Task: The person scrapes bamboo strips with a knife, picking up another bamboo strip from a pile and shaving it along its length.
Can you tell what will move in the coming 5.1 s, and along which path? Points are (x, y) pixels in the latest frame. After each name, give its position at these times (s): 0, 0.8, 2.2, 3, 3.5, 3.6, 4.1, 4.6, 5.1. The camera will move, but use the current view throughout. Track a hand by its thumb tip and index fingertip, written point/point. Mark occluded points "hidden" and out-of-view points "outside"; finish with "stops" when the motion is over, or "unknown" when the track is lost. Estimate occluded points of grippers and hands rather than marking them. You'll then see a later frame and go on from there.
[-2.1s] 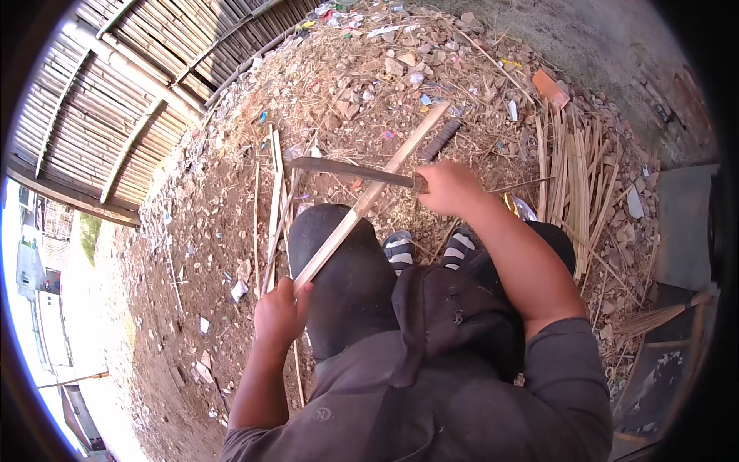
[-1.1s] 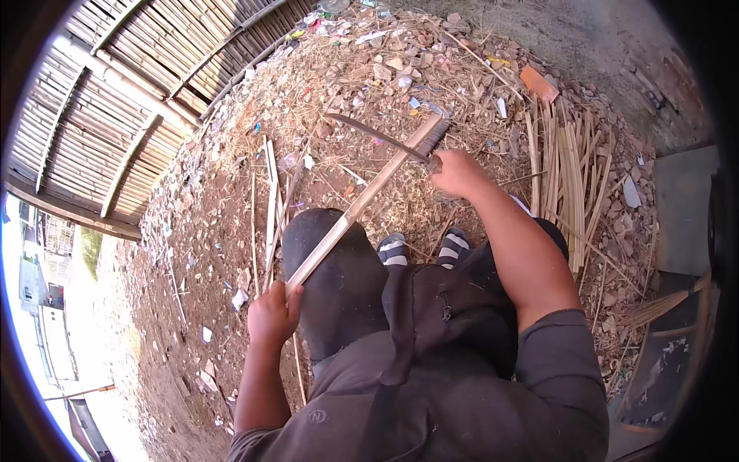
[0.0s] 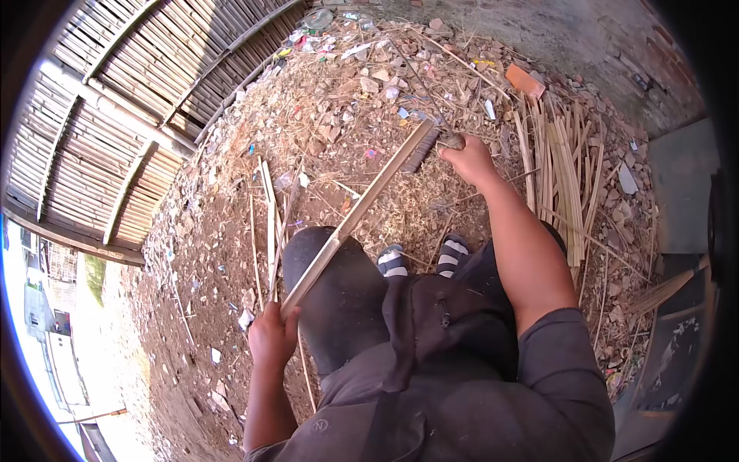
long dark-bladed knife: (430, 95) (347, 206) (337, 189) (338, 199) (372, 135) (366, 137) (316, 222) (314, 218) (311, 228)
flat bamboo strip: (356, 214) (352, 221) (339, 214) (349, 218) (344, 211) (345, 208) (331, 217) (327, 212) (334, 216)
left hand: (295, 309)/(280, 318) (302, 316)/(292, 331) (293, 308)/(297, 326) (290, 307)/(290, 323) (287, 307)/(294, 332) (287, 308)/(295, 331) (289, 309)/(290, 323) (291, 304)/(290, 318) (293, 305)/(291, 317)
right hand: (442, 151)/(448, 147) (406, 218)/(409, 206) (392, 210)/(397, 201) (405, 203)/(403, 196) (416, 173)/(423, 162) (415, 171)/(422, 156) (376, 225)/(378, 208) (373, 217)/(373, 206) (373, 218)/(372, 210)

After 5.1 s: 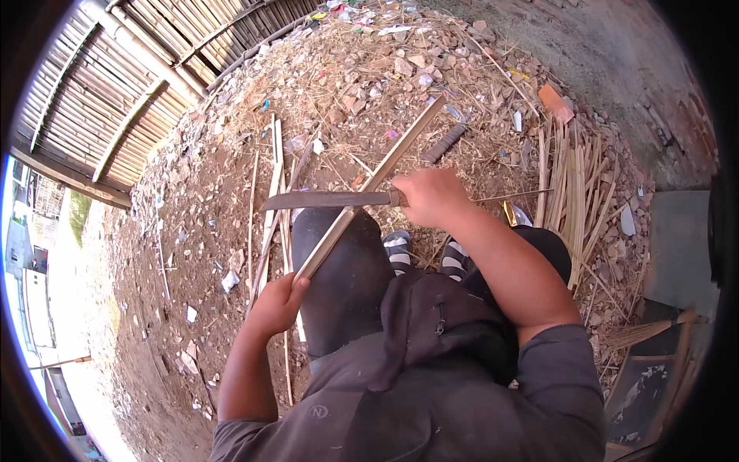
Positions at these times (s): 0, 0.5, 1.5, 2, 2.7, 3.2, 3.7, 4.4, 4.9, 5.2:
long dark-bladed knife: (341, 199) (370, 165) (379, 187) (452, 90) (429, 134) (499, 79) (570, 89) (452, 119) (376, 185) (368, 193)
flat bamboo strip: (366, 191) (364, 197) (371, 207) (359, 183) (407, 142) (441, 53) (524, 37) (509, 92) (395, 182) (391, 181)
left hand: (306, 279)/(298, 291) (304, 282)/(294, 292) (294, 293)/(285, 302) (282, 285)/(274, 294) (329, 125)/(324, 98) (467, 169)/(444, 131) (510, 176)/(505, 156) (439, 164)/(412, 167) (337, 264)/(311, 274) (328, 268)/(306, 275)
right hand: (409, 201)/(409, 193) (428, 185)/(429, 178) (447, 188)/(446, 178) (466, 151)/(472, 150) (477, 189)/(473, 171) (492, 152)/(492, 144) (523, 133)/(518, 127) (497, 167)/(504, 159) (432, 207)/(433, 201) (428, 207)/(429, 200)

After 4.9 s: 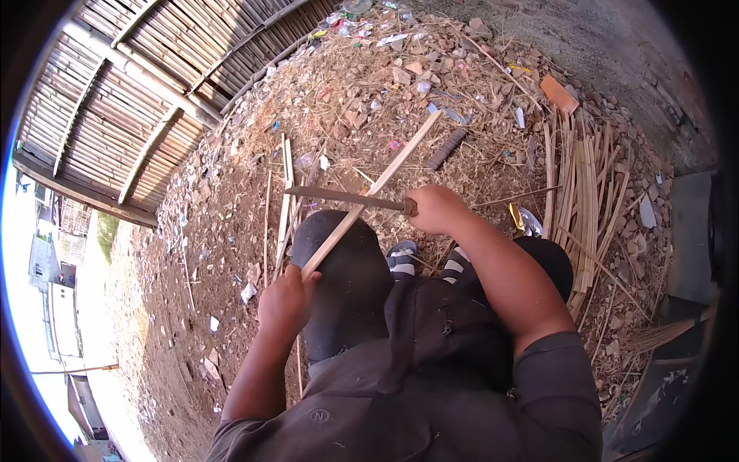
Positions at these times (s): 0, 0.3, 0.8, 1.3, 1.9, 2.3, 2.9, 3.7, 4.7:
long dark-bladed knife: (356, 199) (349, 207) (384, 165) (353, 196) (382, 158) (374, 166) (357, 195) (356, 194) (363, 182)
right hand: (412, 216)/(414, 210) (408, 217)/(410, 209) (430, 194)/(430, 187) (410, 207)/(415, 198) (422, 198)/(425, 189) (423, 202)/(424, 196) (413, 214)/(417, 204) stops

